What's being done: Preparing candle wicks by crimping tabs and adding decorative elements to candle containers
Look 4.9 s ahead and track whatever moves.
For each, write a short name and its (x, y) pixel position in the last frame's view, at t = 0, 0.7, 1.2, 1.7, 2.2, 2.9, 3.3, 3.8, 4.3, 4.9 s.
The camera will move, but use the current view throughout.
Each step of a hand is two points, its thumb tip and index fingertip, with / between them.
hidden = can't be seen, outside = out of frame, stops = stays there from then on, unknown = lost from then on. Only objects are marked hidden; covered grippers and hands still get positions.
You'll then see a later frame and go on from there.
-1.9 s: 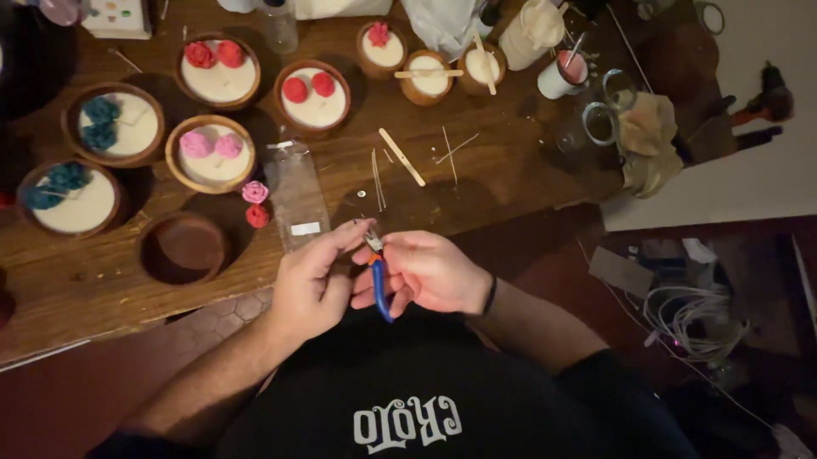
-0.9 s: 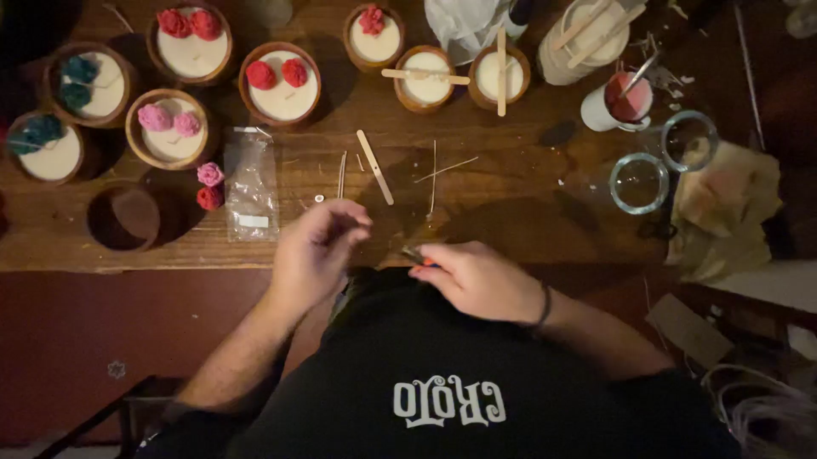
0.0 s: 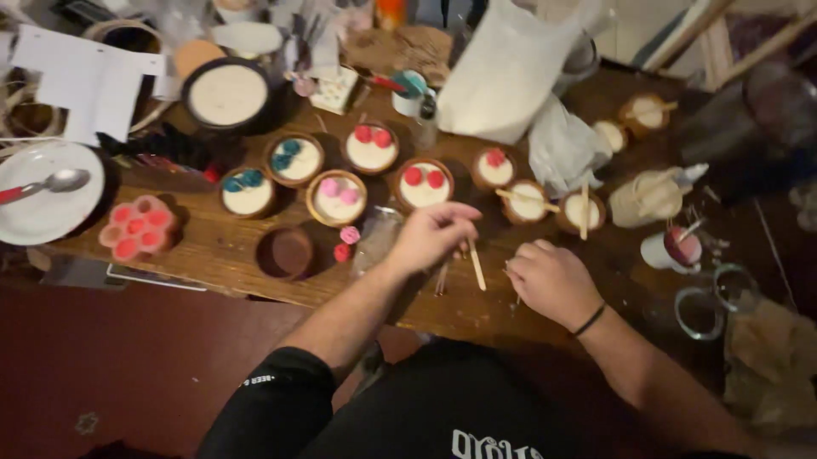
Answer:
thin white candle wick: hidden (504, 242) (499, 241) (495, 248) (493, 252) (505, 254) (509, 256) (506, 257) (503, 259) (490, 266)
left hand: (472, 231)/(477, 217) (494, 268)/(499, 263) (488, 275)/(494, 275) (484, 282)/(490, 282) (483, 285)/(489, 286) (485, 283)/(493, 281) (475, 246)/(483, 243) (469, 231)/(480, 225) (463, 231)/(479, 216) (467, 234)/(483, 213)
right hand: (512, 270)/(519, 276) (503, 223)/(500, 222) (537, 197)/(532, 199) (495, 243)/(482, 246) (486, 241)/(474, 250) (506, 235)/(496, 241) (510, 233)/(499, 240) (508, 235)/(497, 243) (505, 239)/(495, 242) (483, 266)/(479, 269)

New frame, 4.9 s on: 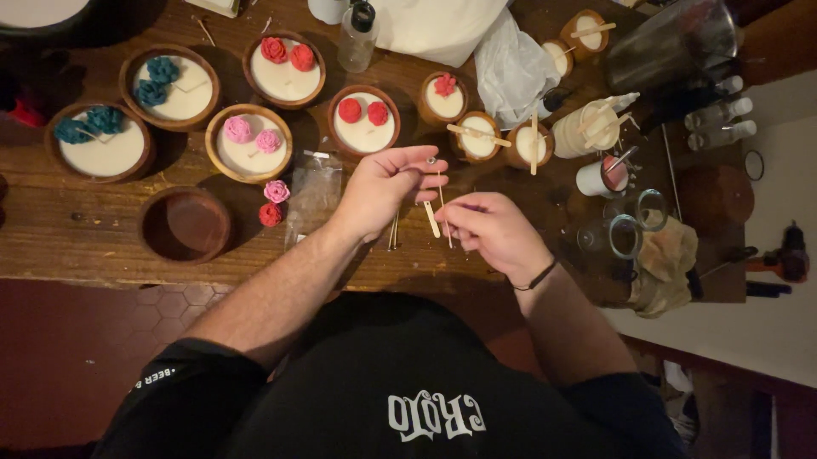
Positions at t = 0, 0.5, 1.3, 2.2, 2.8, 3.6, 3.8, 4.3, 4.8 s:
blue and orange pliers: (509, 247) (509, 247) (509, 247) (509, 247) (509, 247) (509, 247) (516, 242) (522, 250) (486, 246)
thin white candle wick: (443, 208) (443, 205) (454, 205) (475, 193) (478, 190) (491, 184) (489, 178) (493, 185) (485, 188)
small round metal wick tab: (431, 161) (436, 170) hidden hidden (454, 217) hidden hidden hidden hidden
left hand: (420, 176)/(436, 150) (425, 182)/(444, 158) (444, 246)/(471, 194) (454, 231)/(468, 225) (452, 227)/(469, 215) (456, 224)/(467, 221) (455, 221)/(466, 220) (456, 217)/(453, 217) (453, 221)/(449, 217)
right hand: (443, 212)/(437, 215) (439, 197)/(435, 207) (480, 170)/(476, 174) (499, 163)/(492, 169) (501, 161)/(495, 165) (517, 213)/(523, 193) (525, 275)/(525, 222) (525, 265)/(515, 231) (494, 256)/(472, 223)

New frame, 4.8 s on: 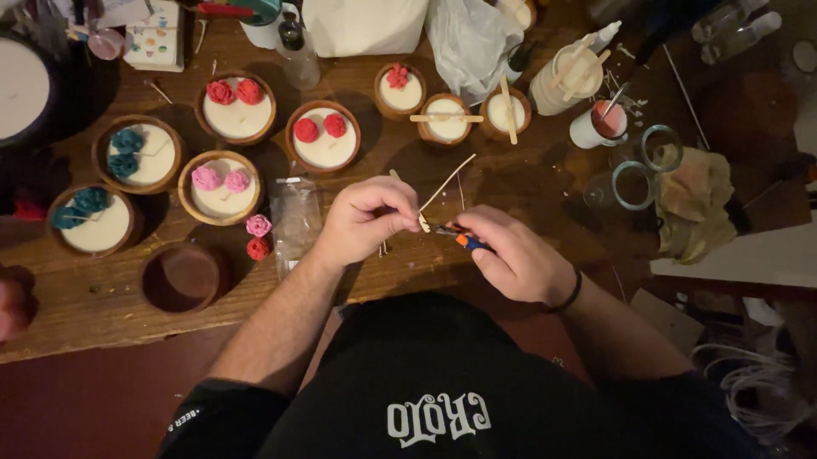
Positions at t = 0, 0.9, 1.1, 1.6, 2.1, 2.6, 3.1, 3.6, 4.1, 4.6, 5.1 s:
blue and orange pliers: (465, 238) (460, 232) (459, 232) (457, 234) (457, 234) (458, 235) (455, 235) (456, 235) (513, 226) (522, 245) (540, 231)
thin white candle wick: (446, 182) (441, 183) (442, 188) (446, 189) (449, 191) (433, 182) (428, 181) (431, 182) (464, 236) (473, 284) (442, 283)
left hand: (420, 223)/(416, 220) (418, 222)/(410, 219) (421, 223)/(412, 221) (425, 229)/(415, 224) (428, 224)/(441, 212) (432, 228)/(444, 211) (431, 229)/(443, 207) (433, 231)/(446, 211) (445, 279)/(459, 277) (462, 323)/(472, 326) (432, 331)/(443, 331)
right hand: (474, 248)/(446, 218) (466, 242)/(446, 212) (467, 243)/(447, 214) (463, 245)/(444, 217) (458, 242)/(452, 224) (459, 243)/(459, 232) (455, 243)/(454, 233) (455, 247)/(449, 228) (485, 228)/(473, 226) (485, 252)/(483, 254) (499, 227)/(502, 232)

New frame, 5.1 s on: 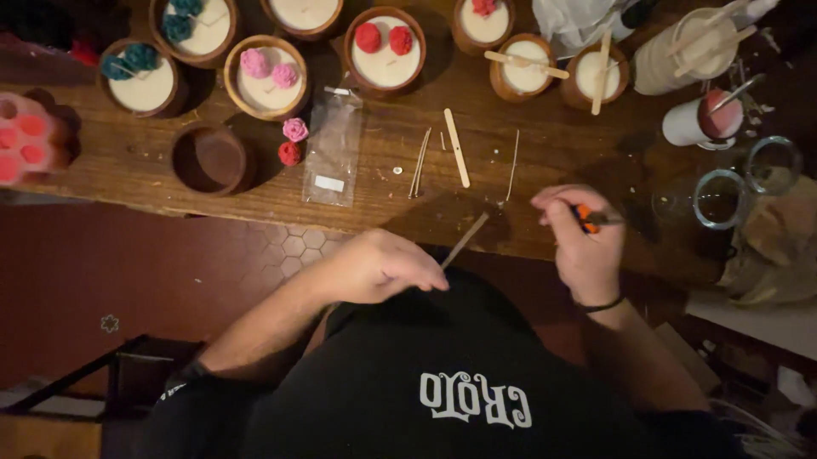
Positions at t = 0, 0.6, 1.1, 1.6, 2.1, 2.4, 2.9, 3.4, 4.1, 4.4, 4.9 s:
blue and orange pliers: (588, 218) (571, 233) (569, 230) (573, 222) (569, 216) (588, 209) (509, 190) (480, 160) (475, 167) (473, 169) (446, 184)
thin white candle wick: (463, 241) (437, 163) (428, 158) (417, 175) stops
small round metal wick tab: (397, 170) (397, 170) (397, 170) hidden hidden hidden (454, 115) (450, 131) (455, 144) (457, 145) (443, 147)
left hand: (438, 286)/(450, 289) (422, 216)/(431, 205) (415, 208)/(430, 200) (392, 177)/(393, 178) (434, 121)/(440, 116) (455, 86)/(465, 83) (450, 121)/(459, 97) (449, 140)/(454, 120) (455, 153)/(461, 136) (458, 153)/(464, 136) (436, 157)/(445, 140)
right hand: (544, 203)/(545, 209) (545, 206)/(549, 205) (544, 204)/(547, 202) (547, 203)/(552, 196) (553, 202)/(549, 193) (579, 198)/(568, 198) (498, 198)/(495, 166) (472, 168)/(472, 133) (466, 177)/(474, 140) (465, 178)/(472, 141) (452, 182)/(437, 168)

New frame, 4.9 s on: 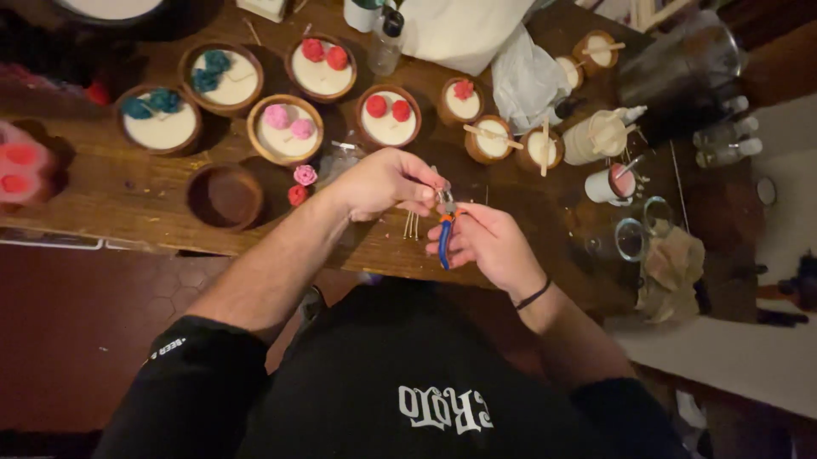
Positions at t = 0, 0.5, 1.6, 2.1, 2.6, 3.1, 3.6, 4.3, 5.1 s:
blue and orange pliers: (447, 221) (407, 229) (401, 249) (422, 207) (416, 204) (404, 214) (403, 235) (425, 274) (493, 276)
small round metal wick tab: (440, 191) hidden (393, 222) (392, 211) (391, 200) (390, 190) (398, 217) (410, 257) hidden
left hand: (435, 199)/(440, 186) (401, 214)/(391, 204) (391, 227)/(388, 214) (367, 185)/(371, 152) (374, 169)/(373, 167) (386, 193)/(391, 185) (384, 228)/(383, 216) (412, 264)/(407, 254) (431, 250)/(430, 240)
right hand: (455, 218)/(437, 208) (402, 234)/(399, 212) (409, 248)/(390, 239) (418, 213)/(416, 201) (414, 209)/(412, 200) (407, 215)/(396, 210) (397, 245)/(396, 222) (415, 281)/(406, 269) (485, 284)/(482, 263)

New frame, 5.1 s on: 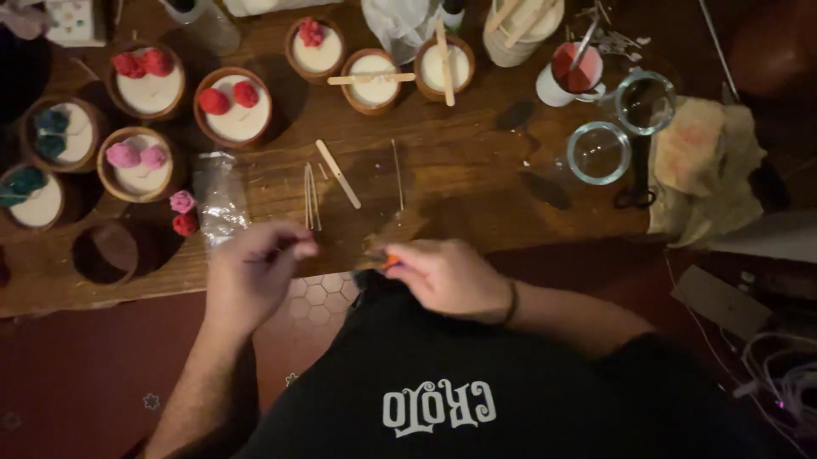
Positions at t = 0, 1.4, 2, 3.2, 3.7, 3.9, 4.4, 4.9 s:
blue and orange pliers: (389, 260) (428, 204) (428, 204) (428, 204) hidden hidden hidden hidden
thin white candle wick: (398, 176) (279, 261) (237, 258) (284, 232) (284, 238) (281, 240) (267, 241) (267, 242)
left hand: (316, 247)/(310, 236) (177, 210)/(270, 207) (169, 211)/(257, 204) (255, 291)/(270, 290) (254, 291)/(276, 292) (249, 288)/(273, 288) (221, 310)/(249, 292) (220, 311)/(240, 296)
right hand: (385, 271)/(381, 246) (290, 268)/(294, 269) (238, 259)/(234, 257) (301, 206)/(305, 211) (303, 198)/(304, 211) (301, 194)/(305, 208) (297, 194)/(297, 205) (300, 190)/(298, 202)

